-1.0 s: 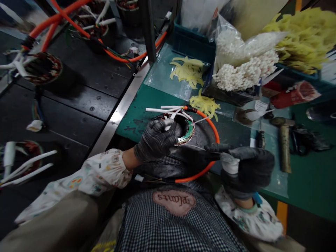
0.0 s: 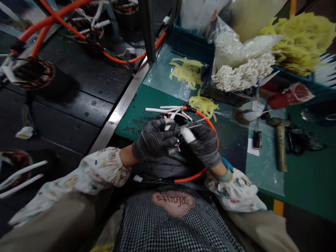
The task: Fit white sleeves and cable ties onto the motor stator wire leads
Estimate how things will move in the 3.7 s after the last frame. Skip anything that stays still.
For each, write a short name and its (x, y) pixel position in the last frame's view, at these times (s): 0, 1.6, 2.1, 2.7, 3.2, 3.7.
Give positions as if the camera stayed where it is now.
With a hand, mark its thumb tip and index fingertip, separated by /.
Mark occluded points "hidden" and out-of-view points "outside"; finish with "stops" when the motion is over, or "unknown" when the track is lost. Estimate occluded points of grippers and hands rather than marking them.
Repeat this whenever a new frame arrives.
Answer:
motor stator with orange cable: (176, 129) (174, 127) (174, 126) (179, 144) (177, 144) (198, 137)
small white glue bottle: (251, 115) (251, 116) (264, 111) (192, 165) (194, 164) (216, 159)
white cable tie: (178, 145) (171, 150) (170, 144) (179, 175) (179, 175) (192, 174)
left hand: (181, 146)/(179, 141) (162, 146)/(158, 125) (174, 118)/(174, 107) (170, 151)/(177, 132) (170, 158)/(178, 139) (212, 139)/(212, 129)
right hand: (181, 129)/(177, 132) (250, 113)/(242, 112) (255, 112)/(259, 117) (186, 166)/(183, 157) (186, 164)/(186, 156) (203, 159)/(205, 150)

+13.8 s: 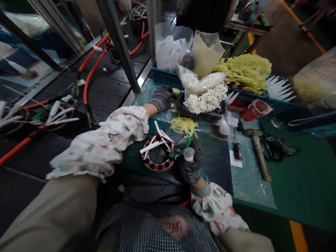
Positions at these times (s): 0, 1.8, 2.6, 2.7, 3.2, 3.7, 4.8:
motor stator with orange cable: (159, 153) (159, 153) (162, 170) (166, 169) (171, 169) (177, 164) (170, 149)
green curved circuit board: (180, 148) (151, 159) hidden hidden hidden hidden (175, 159)
left hand: (172, 107)/(172, 102) (136, 155)/(142, 146) (160, 182)/(162, 152) (164, 182)/(169, 156) (173, 193)/(174, 160) (176, 174)/(179, 155) (166, 162)/(172, 162)
right hand: (185, 148)/(175, 143) (153, 163)/(148, 157) (170, 183)/(160, 177) (176, 177)/(174, 162) (172, 177)/(184, 154) (186, 177)/(183, 169) (189, 139)/(183, 137)

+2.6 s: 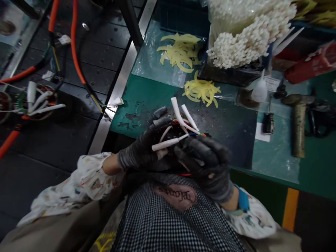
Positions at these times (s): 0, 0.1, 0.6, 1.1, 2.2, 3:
motor stator with orange cable: (175, 139) (180, 138) (185, 138) (192, 133) (183, 117) (180, 116)
left hand: (173, 150)/(175, 118) (177, 151)/(185, 122) (188, 162)/(191, 127) (190, 144)/(197, 121) (179, 130)/(185, 131) (167, 133)/(181, 131)
right hand: (183, 152)/(172, 146) (191, 146)/(191, 130) (185, 146)/(202, 122) (200, 147)/(197, 139) (209, 104)/(201, 102) (257, 62)/(270, 53)

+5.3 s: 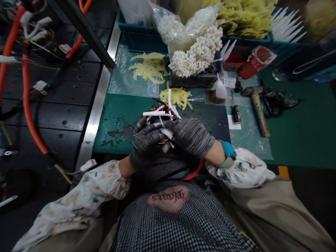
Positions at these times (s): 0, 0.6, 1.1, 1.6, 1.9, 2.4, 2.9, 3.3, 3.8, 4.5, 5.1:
green curved circuit board: hidden hidden (168, 136) (163, 137) (167, 135) (167, 135) (164, 131) (164, 129) (165, 129) (165, 124) (165, 120)
white cable tie: (162, 123) (172, 138) hidden hidden hidden hidden hidden hidden hidden hidden hidden
white cable tie: hidden hidden hidden hidden hidden hidden (176, 149) (170, 149) (167, 153) (159, 139) (162, 146)
left hand: (169, 140)/(169, 138) (170, 139)/(165, 140) (169, 141)/(170, 138) (150, 138)/(165, 136) (143, 137)/(154, 141) (157, 139)/(153, 138) (158, 138)/(153, 139) (159, 142)/(154, 140) (160, 142)/(153, 139) (159, 142)/(159, 139) (159, 140)/(158, 139)
right hand: (163, 131)/(161, 129) (170, 131)/(166, 131) (171, 156)/(169, 158) (167, 118)/(169, 105) (161, 120)/(154, 111) (175, 64)/(178, 52) (193, 125)/(201, 126) (197, 158)/(186, 157) (184, 174)/(174, 165) (157, 123)/(151, 124) (159, 141)/(158, 141)

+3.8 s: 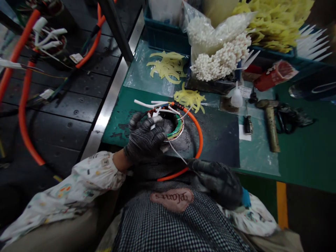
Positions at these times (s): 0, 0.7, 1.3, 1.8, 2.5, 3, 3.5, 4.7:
motor stator with orange cable: (167, 124) (166, 126) (166, 126) (166, 125) (163, 124) (164, 122) (168, 127) (193, 131)
small white glue bottle: (237, 97) (237, 97) (237, 97) (237, 97) (237, 97) (234, 95) (190, 149) (205, 154)
green curved circuit board: (176, 130) (177, 124) (178, 120) (171, 136) (175, 127) (171, 131) (176, 136) (196, 141)
white cable tie: (178, 153) (170, 138) (173, 146) (173, 142) (168, 141) (164, 140) (170, 153) (189, 167)
left hand: (170, 141)/(162, 138) (168, 141)/(168, 138) (168, 139)/(168, 138) (167, 140)/(162, 140) (164, 138)/(165, 134) (143, 131)/(150, 114) (166, 124)/(163, 107) (202, 132)/(203, 117)
right hand: (193, 177)/(184, 166) (172, 122)/(165, 122) (171, 140)/(169, 140) (172, 132)/(169, 131) (158, 143)/(157, 145) (230, 97)/(238, 91) (188, 152)/(187, 142) (199, 153)/(196, 146)

